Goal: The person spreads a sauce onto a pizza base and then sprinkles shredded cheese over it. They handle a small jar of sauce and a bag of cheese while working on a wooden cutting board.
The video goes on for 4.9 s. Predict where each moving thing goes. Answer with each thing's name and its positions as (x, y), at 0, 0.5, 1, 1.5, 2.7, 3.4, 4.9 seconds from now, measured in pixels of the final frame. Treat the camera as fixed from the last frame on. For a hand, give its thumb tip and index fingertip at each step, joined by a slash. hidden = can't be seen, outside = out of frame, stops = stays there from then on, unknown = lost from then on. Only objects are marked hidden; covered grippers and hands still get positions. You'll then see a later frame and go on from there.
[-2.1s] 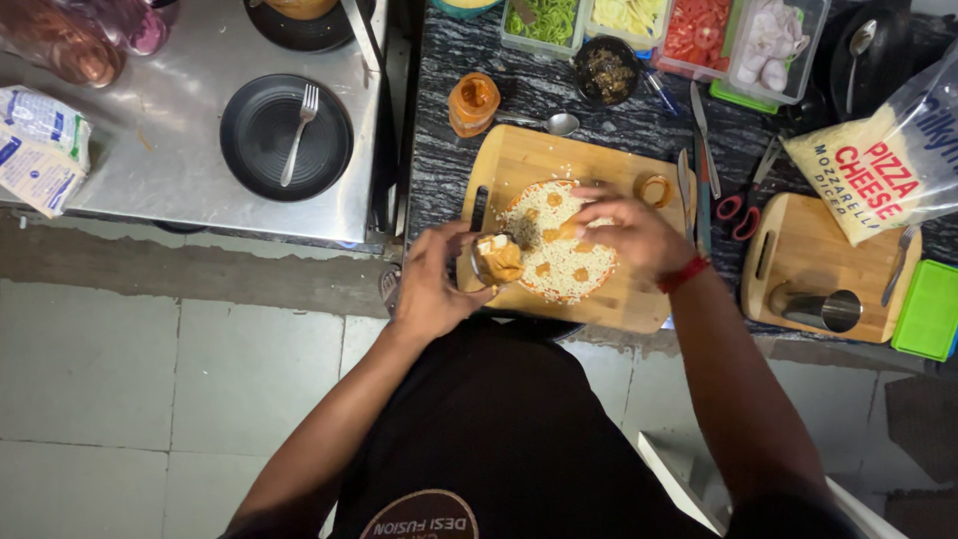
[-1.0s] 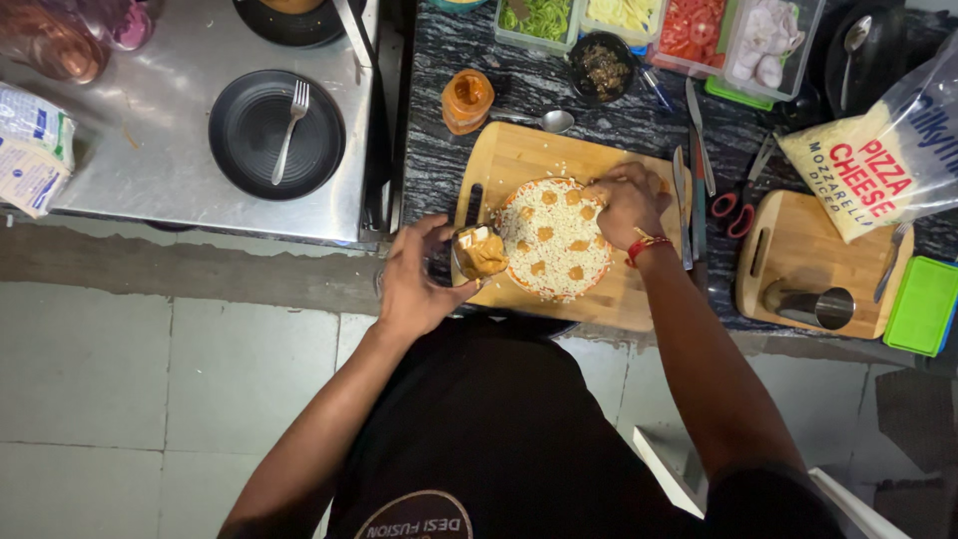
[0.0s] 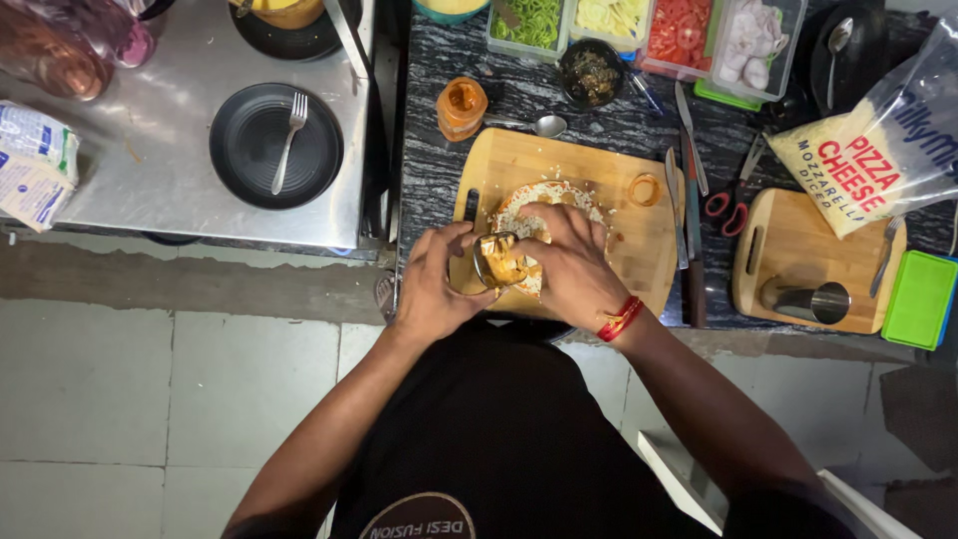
right hand: (553, 277)/(515, 258) (556, 285)/(522, 275) (540, 283)/(503, 267) (532, 279)/(510, 269) (505, 285)/(516, 275) (515, 276)/(513, 260) (530, 256)/(532, 245)

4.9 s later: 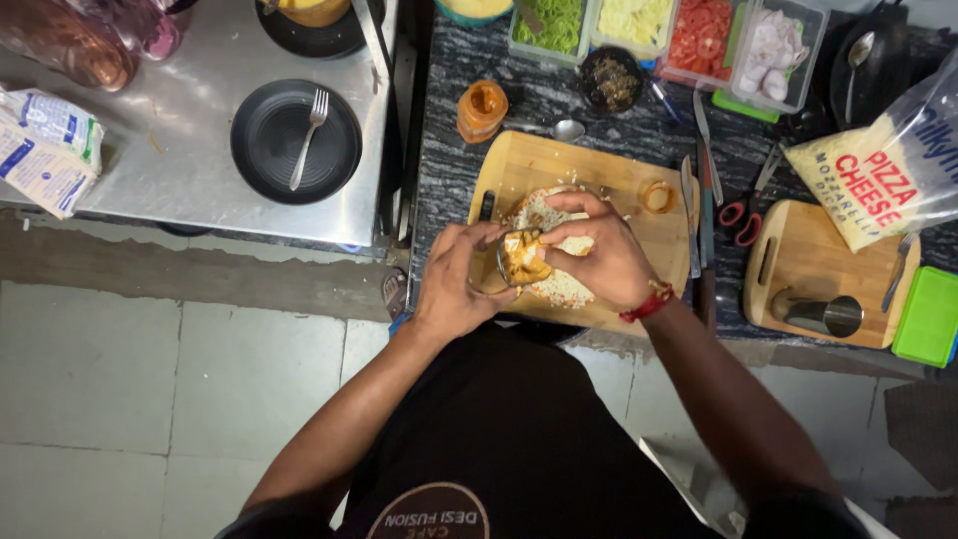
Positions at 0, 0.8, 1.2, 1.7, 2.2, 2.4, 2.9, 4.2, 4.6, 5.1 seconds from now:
small steel cup of sauce-coated paneer: (522, 258) (519, 261) (521, 259) (469, 262) (467, 260) (473, 258) (521, 269) (524, 272) (522, 269) (438, 263)
left hand: (514, 291)/(492, 227) (517, 291)/(502, 225) (517, 291)/(499, 223) (476, 286)/(437, 227) (475, 284)/(426, 227) (479, 283)/(432, 228) (513, 298)/(493, 233) (518, 305)/(509, 236) (517, 304)/(515, 236) (449, 287)/(395, 232)
right hand: (543, 258)/(546, 248) (534, 291)/(530, 283) (534, 291)/(529, 279) (622, 263)/(620, 240) (576, 300)/(575, 295) (580, 301)/(578, 292) (579, 308)/(540, 282) (532, 308)/(531, 294) (531, 294)/(527, 285) (579, 225)/(582, 218)

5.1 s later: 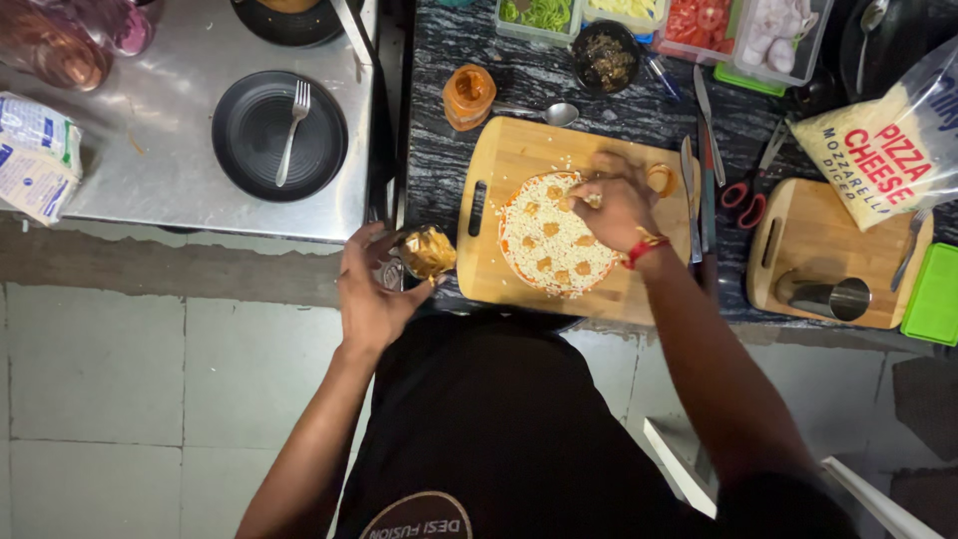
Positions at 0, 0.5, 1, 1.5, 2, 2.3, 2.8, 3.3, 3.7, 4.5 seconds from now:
small steel cup of sauce-coated paneer: (425, 253) (420, 253) (427, 253) (440, 247) (461, 249) (479, 251) (497, 256) stops
left hand: (438, 277)/(379, 222) (433, 278)/(370, 225) (439, 278)/(379, 224) (451, 272)/(390, 216) (473, 276)/(417, 216) (477, 281)/(445, 211) (494, 285)/(466, 213) (495, 286)/(472, 216) (492, 286)/(466, 216) (495, 295)/(483, 223)
right hand: (574, 206)/(577, 198) (545, 230)/(541, 226) (536, 227)/(526, 220) (548, 229)/(521, 213) (562, 230)/(534, 215) (543, 275)/(500, 255) (538, 268)/(497, 253) (537, 276)/(497, 259) (535, 272)/(500, 261) (513, 287)/(508, 282)

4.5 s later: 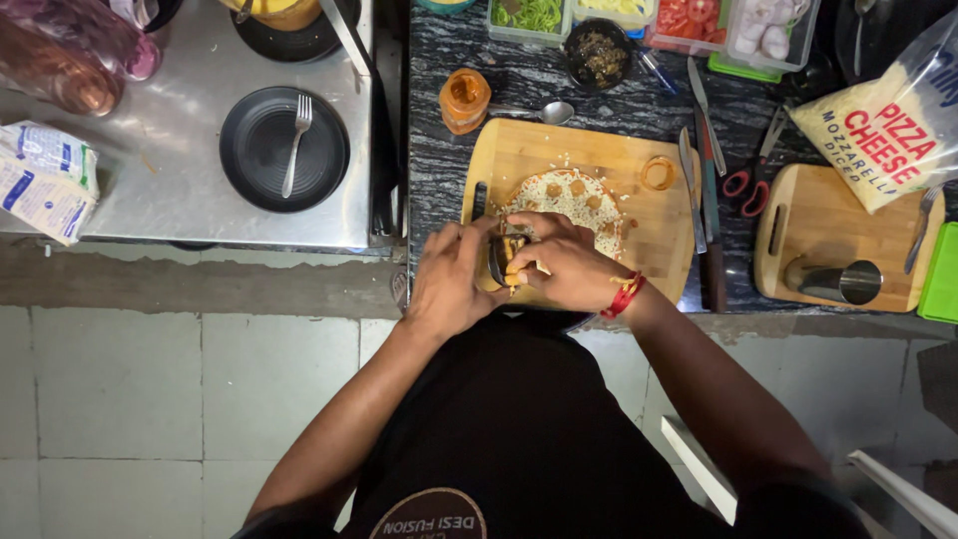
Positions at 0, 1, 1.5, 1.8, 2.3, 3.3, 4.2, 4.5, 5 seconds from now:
small steel cup of sauce-coated paneer: (509, 258) (465, 248) (476, 245) (506, 248) (519, 252) (519, 258) (449, 243) (443, 248) (496, 244)
left hand: (507, 291)/(492, 219) (474, 272)/(422, 211) (483, 274)/(435, 211) (502, 278)/(472, 211) (511, 283)/(486, 213) (513, 290)/(501, 217) (458, 267)/(405, 208) (452, 273)/(395, 220) (493, 273)/(461, 211)
right hand: (524, 282)/(519, 278) (615, 234)/(611, 225) (602, 225)/(591, 209) (572, 275)/(539, 255) (554, 272)/(517, 249) (529, 276)/(522, 271) (630, 217)/(633, 209) (626, 212)/(626, 207) (593, 265)/(554, 249)

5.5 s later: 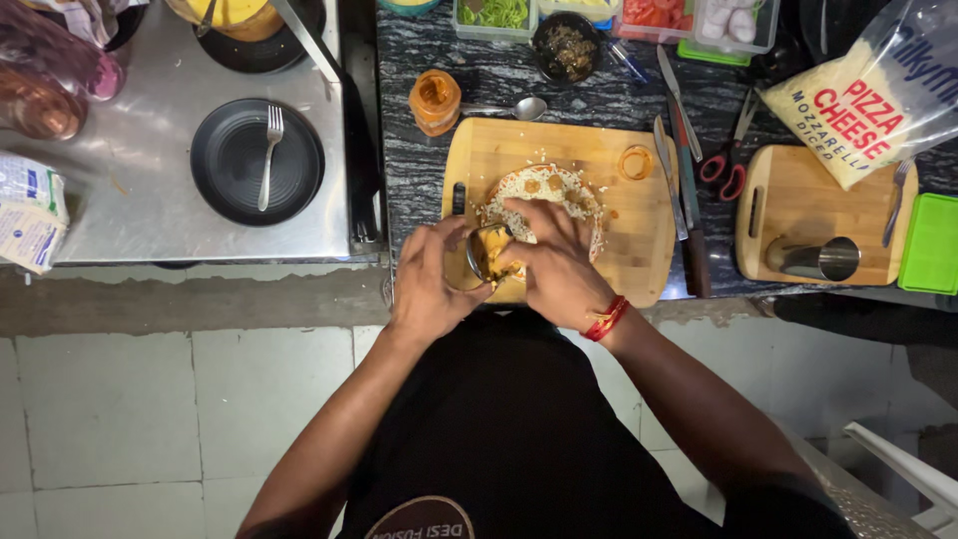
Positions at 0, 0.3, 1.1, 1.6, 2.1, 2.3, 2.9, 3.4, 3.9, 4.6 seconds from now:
small steel cup of sauce-coated paneer: (493, 252) (498, 253) (489, 243) (504, 250) (499, 252) (498, 251) (502, 248) (378, 265) (412, 262) (427, 262)
left hand: (491, 284)/(457, 216) (490, 285)/(459, 219) (491, 268)/(457, 202) (504, 284)/(483, 216) (494, 285)/(471, 219) (494, 286)/(475, 219) (502, 282)/(495, 214) (387, 293)/(319, 238) (424, 290)/(351, 242) (436, 287)/(371, 240)
right hand: (539, 277)/(505, 261) (535, 281)/(503, 255) (511, 278)/(492, 261) (529, 274)/(519, 266) (518, 289)/(511, 269) (512, 284)/(509, 269) (502, 280)/(501, 266) (650, 264)/(638, 244) (556, 256)/(556, 252) (563, 265)/(558, 245)

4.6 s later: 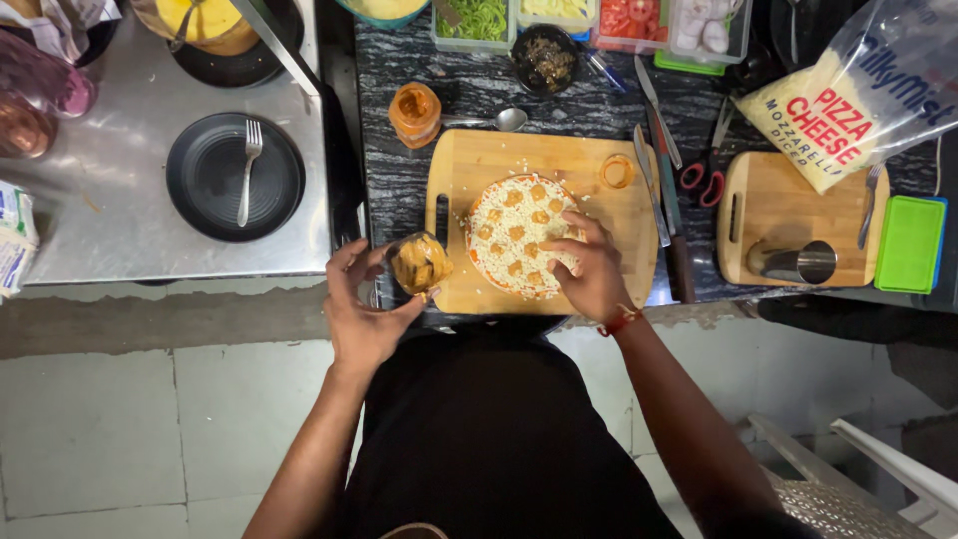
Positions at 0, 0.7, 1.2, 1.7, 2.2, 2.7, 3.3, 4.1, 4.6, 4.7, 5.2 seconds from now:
small steel cup of sauce-coated paneer: (418, 264) (524, 261) (541, 263) (563, 294) (531, 332) (456, 461) (397, 470) (240, 422) (248, 420) (277, 414) (385, 363)
left hand: (427, 289)/(362, 242) (513, 298)/(475, 218) (522, 301)/(498, 220) (545, 327)/(547, 251) (521, 369)/(512, 295) (452, 498)/(422, 435) (400, 513)/(368, 432) (260, 459)/(205, 392) (293, 438)/(202, 407) (321, 433)/(235, 403) (399, 391)/(348, 355)
right hand: (553, 266)/(548, 245) (562, 286)/(577, 276) (591, 291)/(590, 278) (580, 310)/(614, 280) (590, 325)/(616, 281) (549, 364)/(531, 302) (473, 429)/(457, 436) (337, 441)/(300, 423) (353, 468)/(318, 433) (369, 467)/(338, 426) (559, 360)/(553, 332)

